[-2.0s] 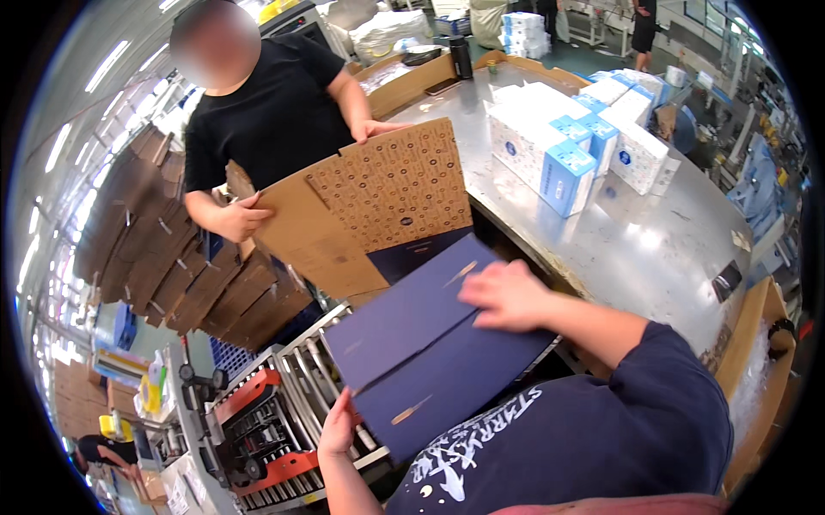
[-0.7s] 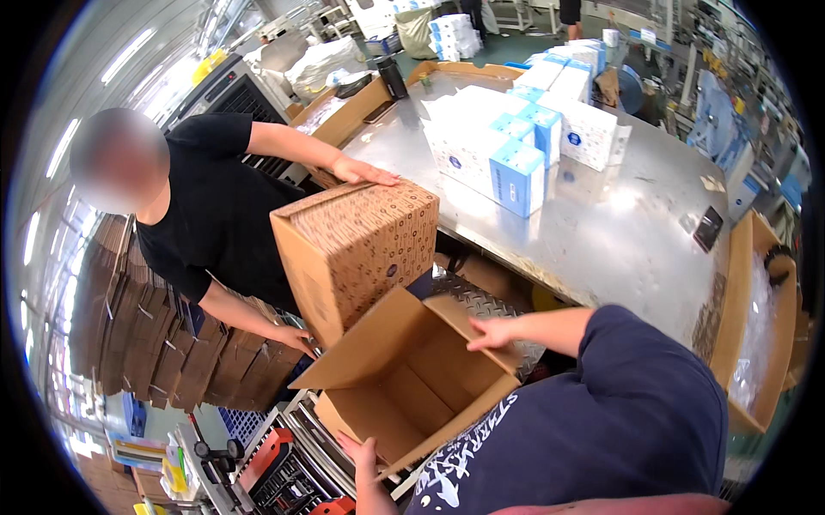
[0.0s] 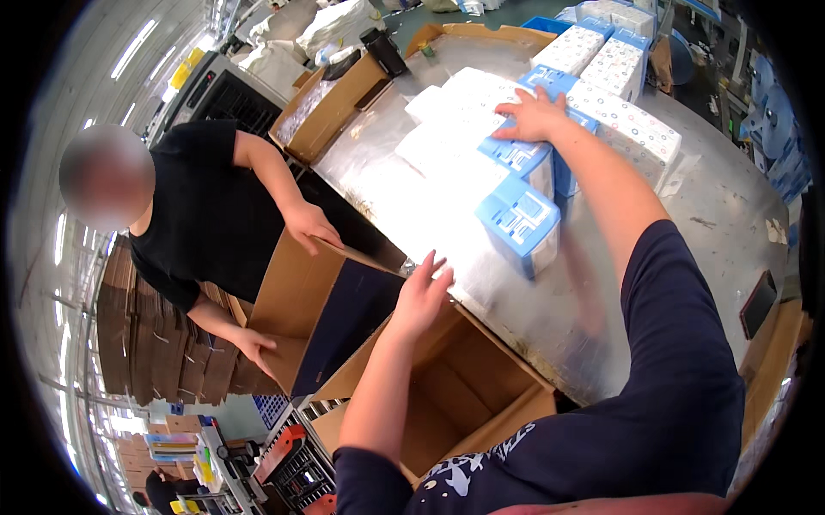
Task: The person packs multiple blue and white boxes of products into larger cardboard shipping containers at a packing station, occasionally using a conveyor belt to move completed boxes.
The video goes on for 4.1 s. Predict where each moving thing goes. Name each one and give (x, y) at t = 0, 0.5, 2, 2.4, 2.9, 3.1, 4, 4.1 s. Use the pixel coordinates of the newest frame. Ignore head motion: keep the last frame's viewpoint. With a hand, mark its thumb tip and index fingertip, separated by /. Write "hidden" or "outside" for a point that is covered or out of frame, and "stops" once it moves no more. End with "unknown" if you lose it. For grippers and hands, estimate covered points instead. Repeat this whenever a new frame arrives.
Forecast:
bunch of three blue and white tissue packs: (496, 161) (557, 255) (424, 435) (435, 426) stops
left hand: (453, 277)/(438, 255) (494, 306)/(475, 275) (416, 404)/(411, 388) (461, 446)/(440, 406) (489, 407)/(487, 386) (498, 403)/(502, 387) (457, 395)/(461, 389) (462, 397)/(467, 392)
right hand: (502, 134)/(508, 111) (601, 285)/(599, 255) (549, 461)/(546, 421) unknown

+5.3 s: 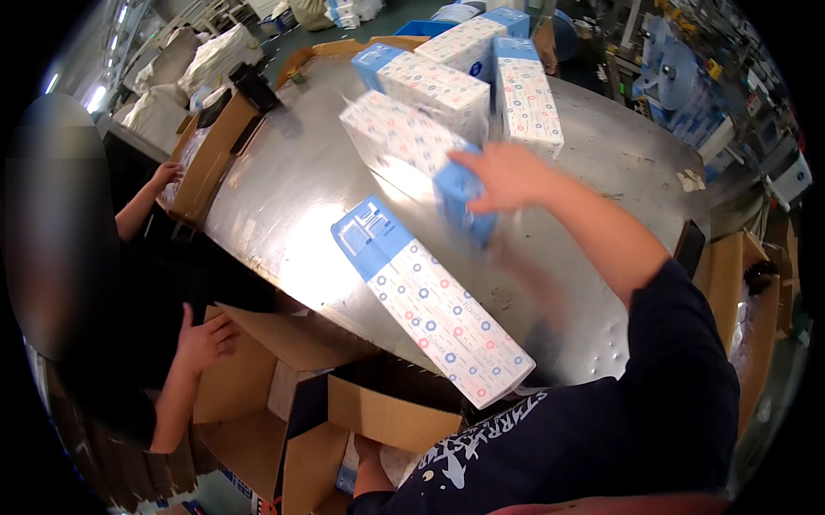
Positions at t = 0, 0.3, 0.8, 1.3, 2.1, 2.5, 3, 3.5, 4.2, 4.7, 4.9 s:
navy and brown patterned carton: (361, 444) (361, 444) (361, 444) (361, 444) (361, 444) (379, 499) (375, 508) outside outside outside outside
blue and white tissue pack: (432, 303) (432, 303) (452, 334) (412, 383) outside outside outside hidden hidden hidden hidden
blue and white tissue pack: (419, 161) (462, 220) (462, 220) (473, 302) outside outside outside hidden hidden hidden hidden
blue and white tissue pack: (526, 97) (527, 91) (583, 245) (569, 274) outside outside outside hidden hidden hidden hidden
left hand: (383, 426)/(375, 416) (343, 433)/(338, 425) (451, 356)/(427, 320) (465, 415)/(434, 374) outside/(384, 500) outside outside outside/(342, 510) outside outside outside
right hand: (474, 207)/(458, 160) (499, 120)/(501, 94) (588, 301)/(575, 271) (559, 223)/(517, 235) (446, 507)/(433, 492) (417, 430)/(413, 416) (416, 491)/(383, 480) (342, 481)/(330, 473) outside/(292, 512) outside outside

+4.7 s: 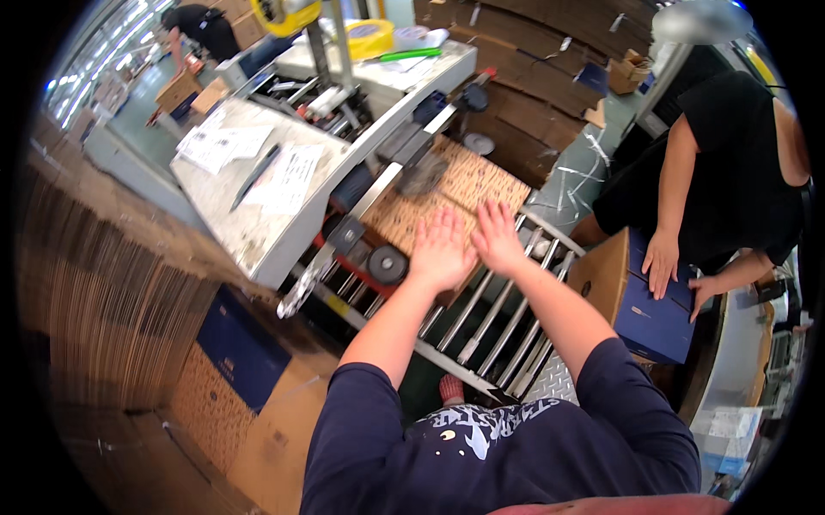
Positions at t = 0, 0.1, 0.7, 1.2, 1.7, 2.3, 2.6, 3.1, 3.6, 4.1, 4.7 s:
navy and brown patterned carton: (445, 206) (434, 208) (409, 213) hidden hidden hidden hidden hidden hidden hidden hidden
navy and brown patterned carton: (251, 393) (251, 393) (274, 414) (205, 470) outside (656, 472) (687, 453) (673, 406) (650, 409) (624, 409) (638, 401)
left hand: (474, 250)/(456, 214) (441, 328)/(429, 289) (357, 435)/(346, 412) outside unknown
right hand: (474, 236)/(482, 206) (464, 251)/(474, 216) (532, 401)/(531, 393) (593, 453)/(593, 444) outside/(691, 503) (668, 511)/(678, 473) (705, 468)/(721, 445) (699, 454)/(705, 447) (664, 425)/(675, 398) (666, 447)/(682, 425) (692, 439)/(684, 419)

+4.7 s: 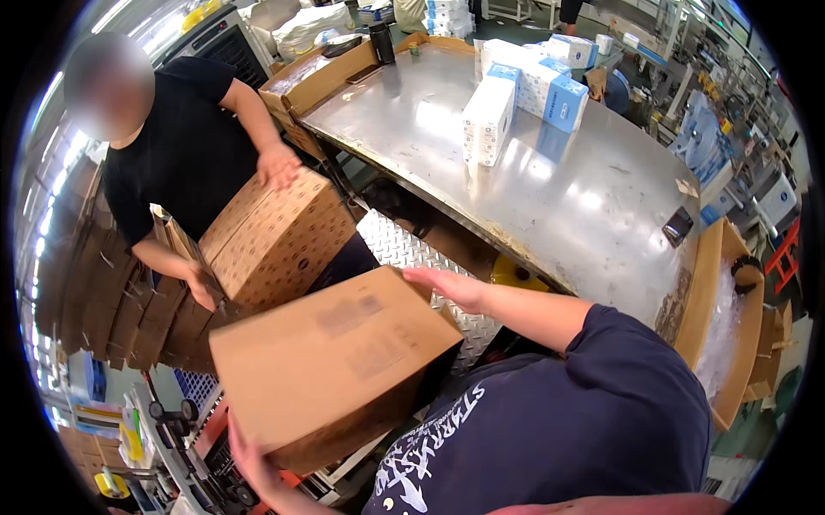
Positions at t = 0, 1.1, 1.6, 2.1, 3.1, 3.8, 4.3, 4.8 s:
navy and brown patterned carton: (335, 367) (388, 352) (392, 330) (374, 334) (403, 324) stops
blue and white tissue pack: (490, 113) (490, 113) (487, 109) (492, 149) (514, 195) (473, 180) (333, 283) (395, 348)
blue and white tissue pack: (539, 88) (539, 88) (539, 88) (516, 98) (535, 176) (530, 180) (390, 324) (420, 350)
blue and white tissue pack: hidden (533, 66) (533, 66) (531, 69) (563, 145) (589, 154) (463, 314) (450, 353)
left hand: (265, 436)/(253, 404) (366, 407)/(315, 403) (387, 401)/(349, 381) (363, 401)/(346, 391) (507, 188)/(482, 182) (508, 262)/(506, 235) (311, 347)/(323, 302) (411, 387)/(381, 339)
right hand: (421, 264)/(402, 267) (474, 308)/(454, 278) (471, 142)/(464, 129) (533, 95)/(540, 84) (574, 141)/(565, 140) (598, 222)/(587, 180) (540, 352)/(500, 330) (581, 276)/(574, 251)

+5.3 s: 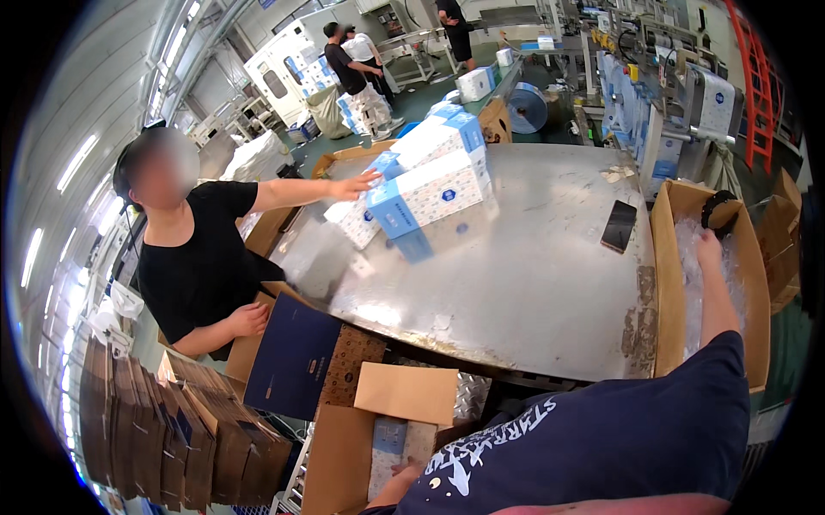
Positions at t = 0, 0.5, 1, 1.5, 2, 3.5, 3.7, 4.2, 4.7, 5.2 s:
blue and white tissue pack: (425, 196) (425, 196) (425, 196) (425, 196) (425, 196) (425, 196) (425, 196) (425, 196) (425, 196) (390, 268)
blue and white tissue pack: hidden hidden (396, 169) (396, 169) (396, 169) (389, 206) (390, 209) (390, 209) (390, 209) (406, 233)
blue and white tissue pack: hidden hidden hidden hidden (427, 118) (427, 118) (423, 159) (428, 165) (416, 175) (405, 210)
left hand: (418, 454)/(399, 452) (449, 423)/(442, 412) (398, 418)/(391, 401) (386, 397)/(380, 395) (384, 433)/(381, 432) (396, 457)/(391, 451) (394, 460)/(389, 453) (388, 451)/(378, 439) (369, 468)/(366, 467) (370, 281)/(375, 283)
right hand: (698, 244)/(701, 239) (670, 314)/(677, 316) (697, 262)/(705, 276) (413, 360)/(417, 366) (615, 288)/(621, 281) (443, 216)/(436, 190) (421, 180)/(419, 162) (417, 170)/(417, 152) (437, 170)/(431, 148) (407, 227)/(398, 198)

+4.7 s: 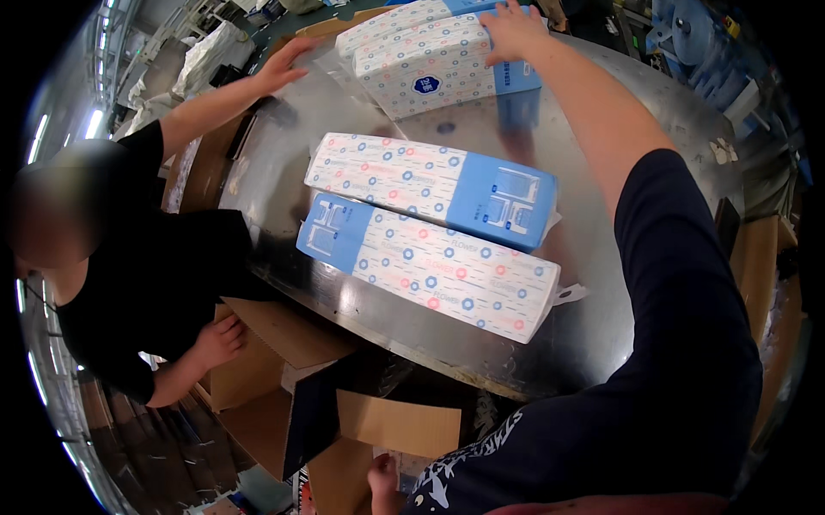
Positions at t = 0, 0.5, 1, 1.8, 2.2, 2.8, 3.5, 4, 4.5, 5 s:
navy and brown patterned carton: (380, 451) (380, 451) (380, 451) (380, 451) (414, 480) (404, 494) (391, 490) outside outside outside
blue and white tissue pack: (428, 265) (427, 294) (441, 428) (373, 492) (379, 512) (378, 509) hidden hidden hidden hidden
blue and white tissue pack: (432, 188) (461, 227) (495, 363) outside outside outside hidden hidden hidden hidden
blue and white tissue pack: (445, 64) (445, 151) (549, 290) outside outside outside hidden hidden hidden hidden
left hand: (393, 459)/(388, 456) (380, 288)/(385, 270) (436, 429)/(426, 383) (380, 502)/(359, 494) outside outside (356, 511)/(341, 504) outside outside outside
right hand: (488, 60)/(477, 23) (448, 186)/(423, 117) (589, 256)/(542, 259) (438, 511)/(417, 494) (447, 504)/(395, 504) (445, 495)/(426, 492) (415, 486)/(390, 478) outside/(314, 510) outside (461, 464)/(458, 453)

